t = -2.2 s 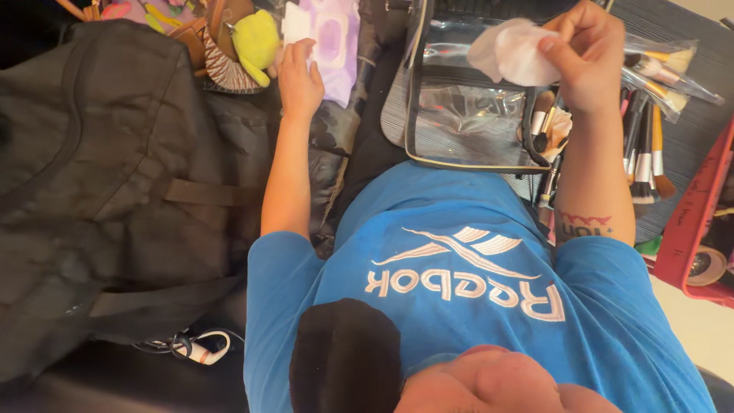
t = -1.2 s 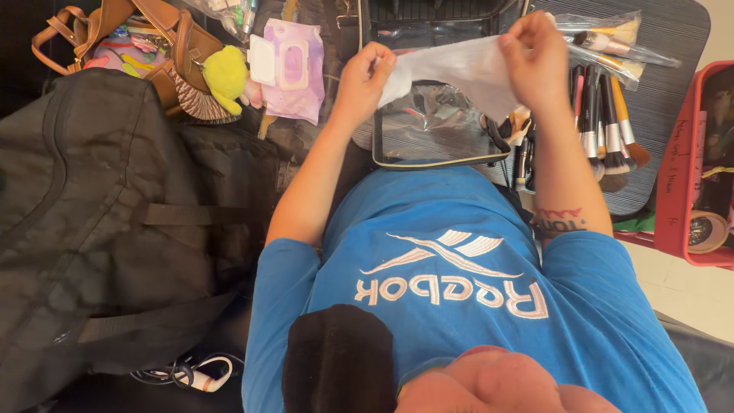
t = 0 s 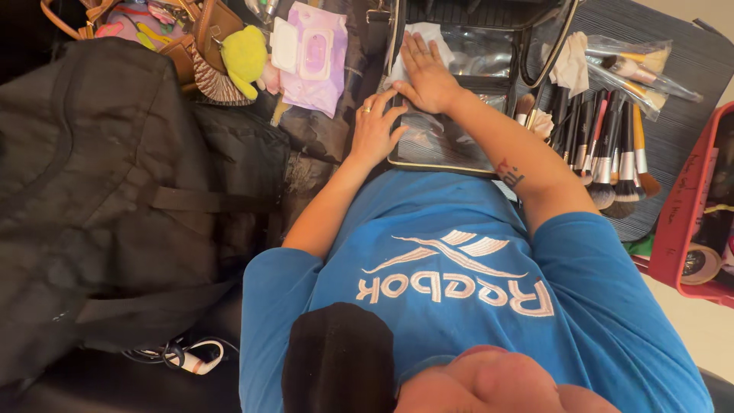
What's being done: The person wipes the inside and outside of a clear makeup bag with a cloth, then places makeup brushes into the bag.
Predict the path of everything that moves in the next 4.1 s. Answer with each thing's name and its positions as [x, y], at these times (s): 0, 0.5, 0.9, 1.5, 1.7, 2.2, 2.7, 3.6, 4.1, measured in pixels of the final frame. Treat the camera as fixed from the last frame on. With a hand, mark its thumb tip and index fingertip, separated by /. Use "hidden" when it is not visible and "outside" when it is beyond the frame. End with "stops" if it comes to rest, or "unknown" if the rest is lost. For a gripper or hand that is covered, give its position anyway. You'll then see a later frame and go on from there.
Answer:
white wet wipe: [422, 46] [459, 46] [471, 46] [468, 48] [470, 47] [425, 55] [414, 75] [465, 101] [411, 146]
clear makeup bag with black trim: [459, 78] [448, 80] [458, 79] [454, 83] [454, 80] [453, 81] [448, 83] [446, 88] [445, 88]
left hand: [405, 130]/[404, 108] [398, 130]/[395, 112] [334, 72]/[324, 50] [348, 91]/[332, 56] [341, 93]/[326, 61] [376, 142]/[395, 128] [382, 148]/[396, 125] [377, 150]/[393, 130] [378, 147]/[383, 112]
right hand: [395, 85]/[404, 45] [432, 68]/[460, 32] [438, 68]/[469, 32] [438, 69]/[467, 34] [440, 72]/[469, 37] [391, 100]/[409, 50] [395, 121]/[406, 75] [441, 142]/[446, 103] [411, 170]/[399, 153]

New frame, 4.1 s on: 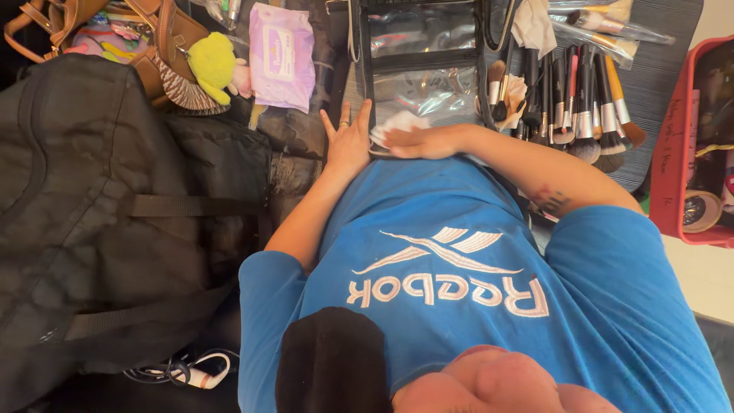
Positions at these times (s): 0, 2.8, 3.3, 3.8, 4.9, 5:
white wet wipe: [397, 130] hidden [569, 61] [451, 97] [445, 25] [445, 48]
clear makeup bag with black trim: [424, 64] [386, 15] [383, 43] [381, 37] outside outside
left hand: [365, 135]/[365, 98] [367, 14]/[380, 23] [339, 16]/[333, 0] [364, 13]/[365, 5] outside outside

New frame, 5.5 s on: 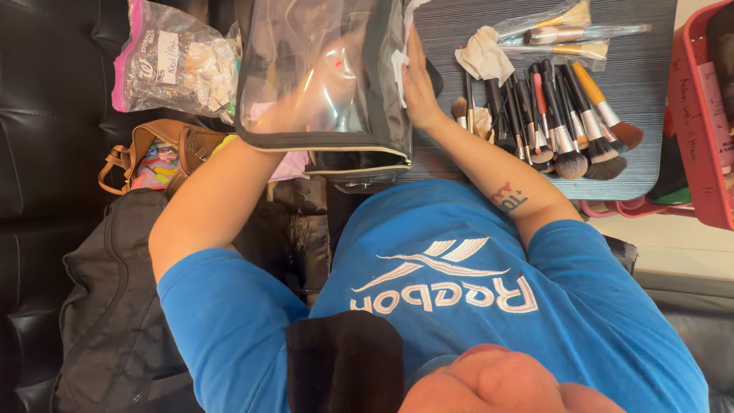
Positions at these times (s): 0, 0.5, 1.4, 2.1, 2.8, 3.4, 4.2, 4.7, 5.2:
white wet wipe: [403, 67] [387, 42] [394, 16] [406, 124] [384, 66] [414, 18] [395, 118] [434, 139] [413, 61]
clear makeup bag with black trim: [327, 80] [336, 88] [346, 93] [344, 86] [352, 89] [362, 88] [363, 88] [369, 90] [371, 49]
left hand: [359, 61]/[369, 44] [365, 43]/[387, 4] [350, 29]/[381, 8] [347, 26]/outside [357, 47]/[383, 30] [350, 41]/[386, 23] [364, 43]/[392, 16] [346, 51]/[371, 29] [355, 17]/outside
right hand: [405, 70]/[414, 29] [372, 104]/[374, 42] [360, 56]/outside [418, 183]/[393, 147] [381, 113]/[372, 63] [389, 44]/[391, 21] [417, 170]/[381, 143] [456, 170]/[440, 157] [416, 99]/[408, 54]

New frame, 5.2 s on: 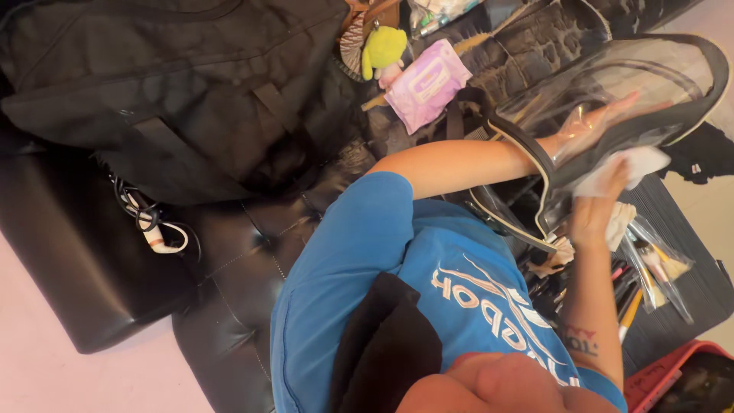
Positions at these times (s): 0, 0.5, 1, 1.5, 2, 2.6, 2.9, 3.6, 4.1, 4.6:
white wet wipe: [619, 171] [660, 117] [627, 92] [636, 75] [667, 91] [621, 189] [593, 191] [546, 142] [606, 134] [657, 87]
clear makeup bag with black trim: [596, 126] [590, 116] [571, 119] [576, 114] [586, 119] [590, 129] [585, 126] [602, 105] [617, 106] [614, 116]
left hand: [631, 100]/[658, 113] [631, 85]/[670, 96] [601, 83]/[631, 110] [621, 59]/[666, 75] [641, 65]/[691, 78] [639, 59]/[693, 64] [644, 58]/[700, 68] [644, 48]/[709, 54] [643, 29]/[699, 38] [641, 21]/[721, 24]
right hand: [590, 192]/[616, 162] [581, 154]/[596, 124] [571, 146]/[601, 102] [580, 123]/[619, 77] [630, 109]/[663, 79] [588, 225]/[609, 185] [589, 232]/[588, 196] [535, 182]/[525, 139] [600, 153]/[623, 105] [685, 62]/[713, 35]

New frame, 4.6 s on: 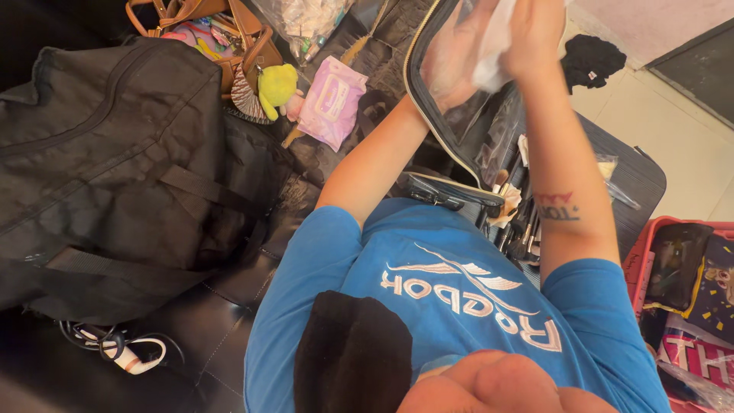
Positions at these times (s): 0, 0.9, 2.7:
white wet wipe: [495, 46] [527, 34] [616, 35]
left hand: [451, 2]/outside [479, 17]/[522, 2] unknown
right hand: [505, 20]/outside [465, 40]/outside [658, 22]/outside

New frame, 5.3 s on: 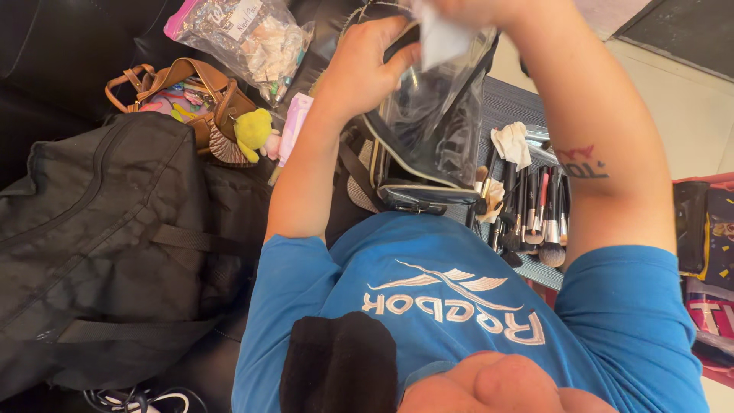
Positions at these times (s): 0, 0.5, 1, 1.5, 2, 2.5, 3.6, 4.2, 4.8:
white wet wipe: [443, 34] [427, 60] [410, 88] [390, 119] [457, 43] [483, 73] [482, 90] [485, 110] [494, 95]
clear makeup bag with black trim: [430, 109] [434, 101] [414, 95] [411, 91] [424, 107] [429, 105] [433, 114] [432, 116] [422, 106]
left hand: [418, 41]/[409, 33] [397, 52]/[406, 66] [380, 63]/[394, 19] [359, 55]/[408, 17] [420, 76]/[453, 69] [407, 75]/[457, 62] [438, 89]/[460, 86] [442, 95]/[468, 92] [447, 106]/[468, 106]

